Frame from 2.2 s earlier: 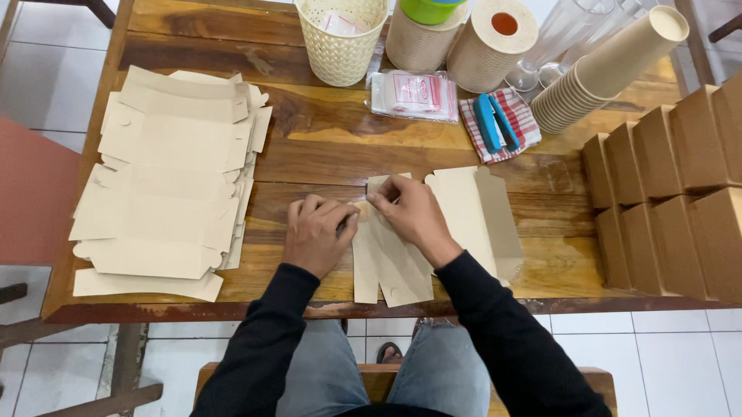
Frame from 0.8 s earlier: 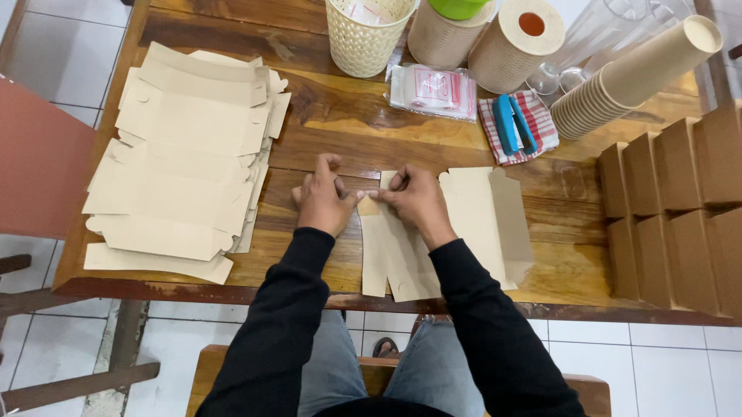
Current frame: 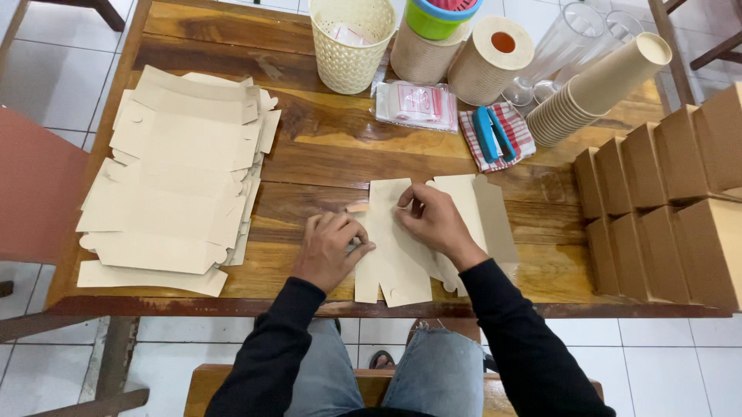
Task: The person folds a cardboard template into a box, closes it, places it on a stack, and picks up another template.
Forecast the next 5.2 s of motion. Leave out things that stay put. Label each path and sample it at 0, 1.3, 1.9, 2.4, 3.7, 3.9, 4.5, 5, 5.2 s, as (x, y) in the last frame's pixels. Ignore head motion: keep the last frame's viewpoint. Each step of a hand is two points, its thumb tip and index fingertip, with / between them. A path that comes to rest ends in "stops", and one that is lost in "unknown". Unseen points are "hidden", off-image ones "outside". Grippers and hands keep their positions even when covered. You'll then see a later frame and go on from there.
left hand: (369, 249)/(361, 245) (375, 246)/(381, 211) (383, 210)/(380, 206) (383, 200)/(369, 201) (386, 201)/(366, 197) (382, 199)/(365, 192) (379, 199)/(361, 192) (379, 243)/(377, 239) (384, 243)/(351, 176)
right hand: (402, 214)/(401, 204) (397, 212)/(401, 208) (398, 196)/(413, 202) (393, 200)/(413, 203) (401, 199)/(421, 201) (403, 201)/(422, 199) (411, 199)/(427, 198) (428, 186)/(426, 195) (425, 215)/(432, 201)

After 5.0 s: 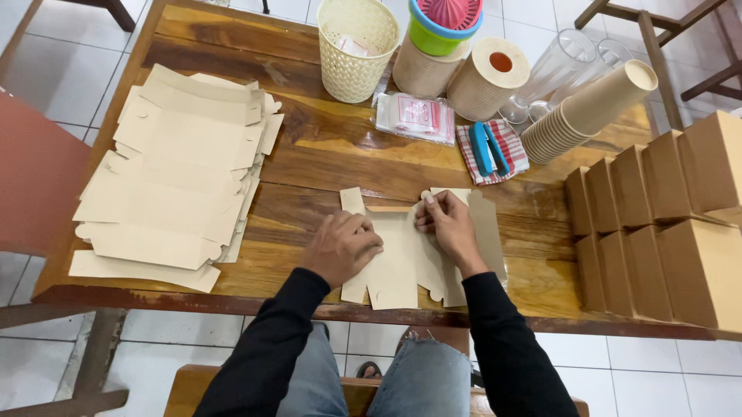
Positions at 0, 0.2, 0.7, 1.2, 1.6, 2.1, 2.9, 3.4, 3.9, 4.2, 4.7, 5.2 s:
flat cardboard box template: (419, 248) (419, 248) (418, 249) (418, 250) (421, 250) (402, 251) (401, 254) (401, 252) (400, 251) (400, 252) (402, 252) (395, 254)
left hand: (375, 248)/(374, 244) (381, 249)/(352, 181) (380, 250)/(367, 195) (379, 251)/(381, 218) (387, 250)/(387, 243) (370, 244)/(372, 234) (403, 213)/(394, 208) (398, 212)/(388, 207) (398, 210)/(385, 203) (398, 210)/(386, 203) (396, 207)/(382, 203) (392, 249)/(395, 240)
right hand: (426, 196)/(424, 205) (422, 224)/(429, 211) (430, 228)/(435, 190) (428, 229)/(436, 185) (435, 239)/(425, 220) (413, 222)/(409, 216) (411, 212)/(426, 209) (418, 214)/(435, 210) (422, 215)/(440, 211) (420, 216)/(436, 212) (422, 213)/(433, 214) (446, 238)/(448, 223)

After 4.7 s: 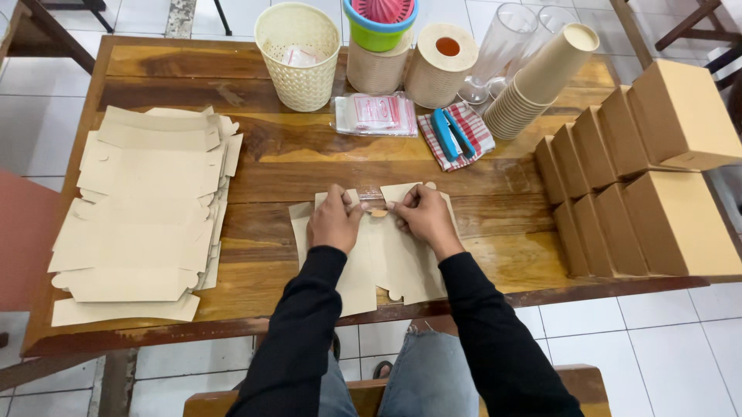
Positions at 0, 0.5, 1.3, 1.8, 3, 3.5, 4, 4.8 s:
flat cardboard box template: (376, 249) (367, 252) (353, 255) stops
left hand: (362, 206)/(347, 205) (363, 249)/(366, 238) (342, 254)/(322, 202) (357, 262)/(372, 234) (387, 225)/(375, 219) (377, 213)/(366, 214) (371, 214)/(356, 194) (378, 274)/(386, 241)
right hand: (390, 207)/(401, 206) (414, 228)/(413, 214) (395, 234)/(381, 190) (400, 249)/(394, 244) (392, 211)/(405, 210) (391, 211)/(406, 210) (397, 211)/(410, 209) (423, 226)/(422, 211)

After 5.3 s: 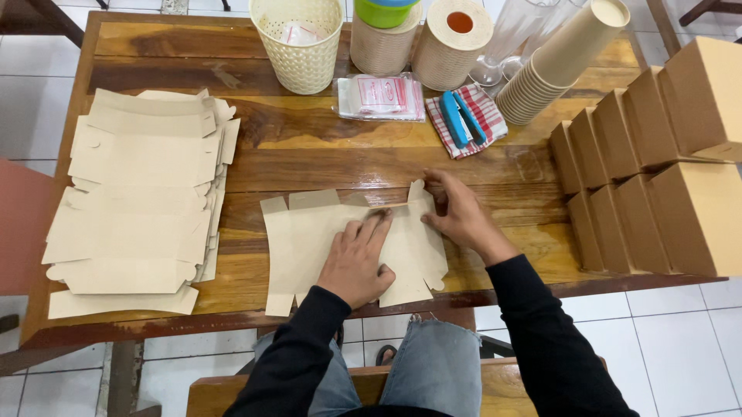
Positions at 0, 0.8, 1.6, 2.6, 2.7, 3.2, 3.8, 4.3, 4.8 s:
flat cardboard box template: (354, 250) (353, 251) (355, 252) (355, 248) (355, 248) (357, 248) (351, 250) (353, 247) (394, 248)
left hand: (383, 273)/(390, 215) (411, 242)/(414, 206) (423, 204)/(404, 223) (414, 204)/(404, 218) (418, 205)/(404, 221) (343, 227)/(335, 168) (298, 233)/(269, 174) (303, 266)/(265, 219) (384, 356)/(353, 296)
right hand: (422, 217)/(427, 168) (426, 193)/(434, 193) (428, 201)/(436, 196) (434, 201)/(442, 194) (437, 201)/(445, 195) (431, 210)/(431, 190) (444, 220)/(461, 189) (432, 245)/(448, 225) (362, 279)/(386, 234)

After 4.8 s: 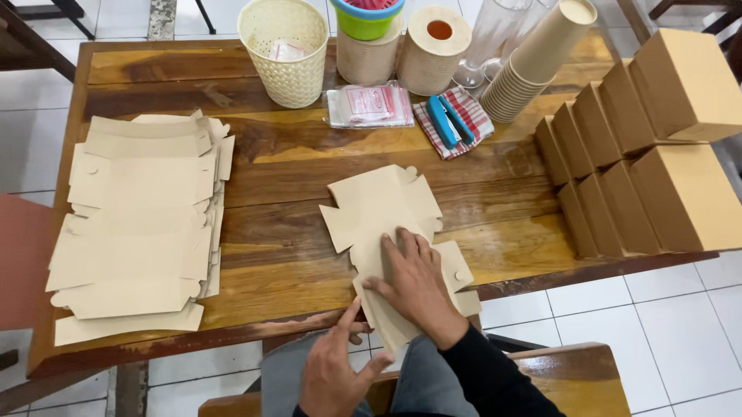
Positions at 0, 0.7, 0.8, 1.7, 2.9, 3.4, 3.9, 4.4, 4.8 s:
flat cardboard box template: (394, 249) (409, 232) (407, 232) (402, 234) stops
left hand: (392, 354)/(357, 299) (337, 223)/(325, 192) (335, 224)/(328, 196) (325, 218)/(315, 206) (326, 219)/(308, 197) (325, 217)/(308, 192) (320, 215)/(303, 190) (330, 244)/(313, 197) (328, 242)/(312, 196)
right hand: (364, 281)/(385, 236) (447, 262)/(402, 243) (449, 261)/(403, 243) (337, 213)/(351, 210) (339, 217)/(357, 210) (339, 218)/(357, 211) (346, 214)/(361, 209) (387, 223)/(386, 200) (390, 224)/(362, 182)

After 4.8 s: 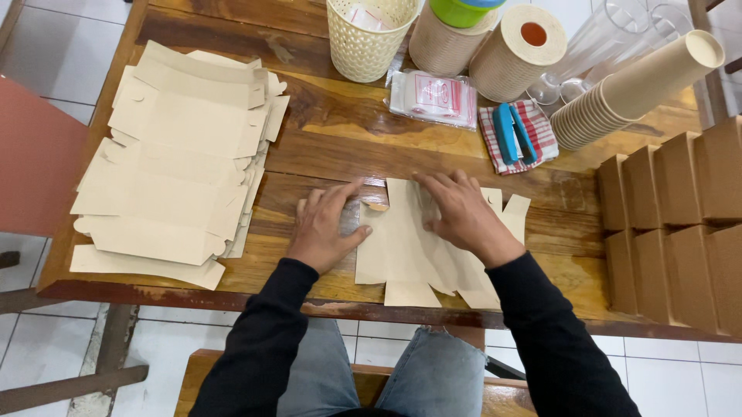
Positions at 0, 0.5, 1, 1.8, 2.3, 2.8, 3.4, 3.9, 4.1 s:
left hand: (366, 233)/(360, 181) (380, 236)/(365, 185) (400, 211)/(367, 161) (399, 211)/(361, 152) (405, 211)/(360, 152) (402, 213)/(363, 155) (406, 242)/(383, 171) (407, 239)/(397, 210) (422, 268)/(420, 253)
right hand: (432, 228)/(414, 178) (420, 245)/(416, 242) (409, 215)/(425, 214) (427, 212)/(445, 210) (416, 210)/(438, 210) (426, 211)/(443, 210) (456, 225)/(463, 206) (453, 229)/(453, 193) (453, 231)/(452, 201)

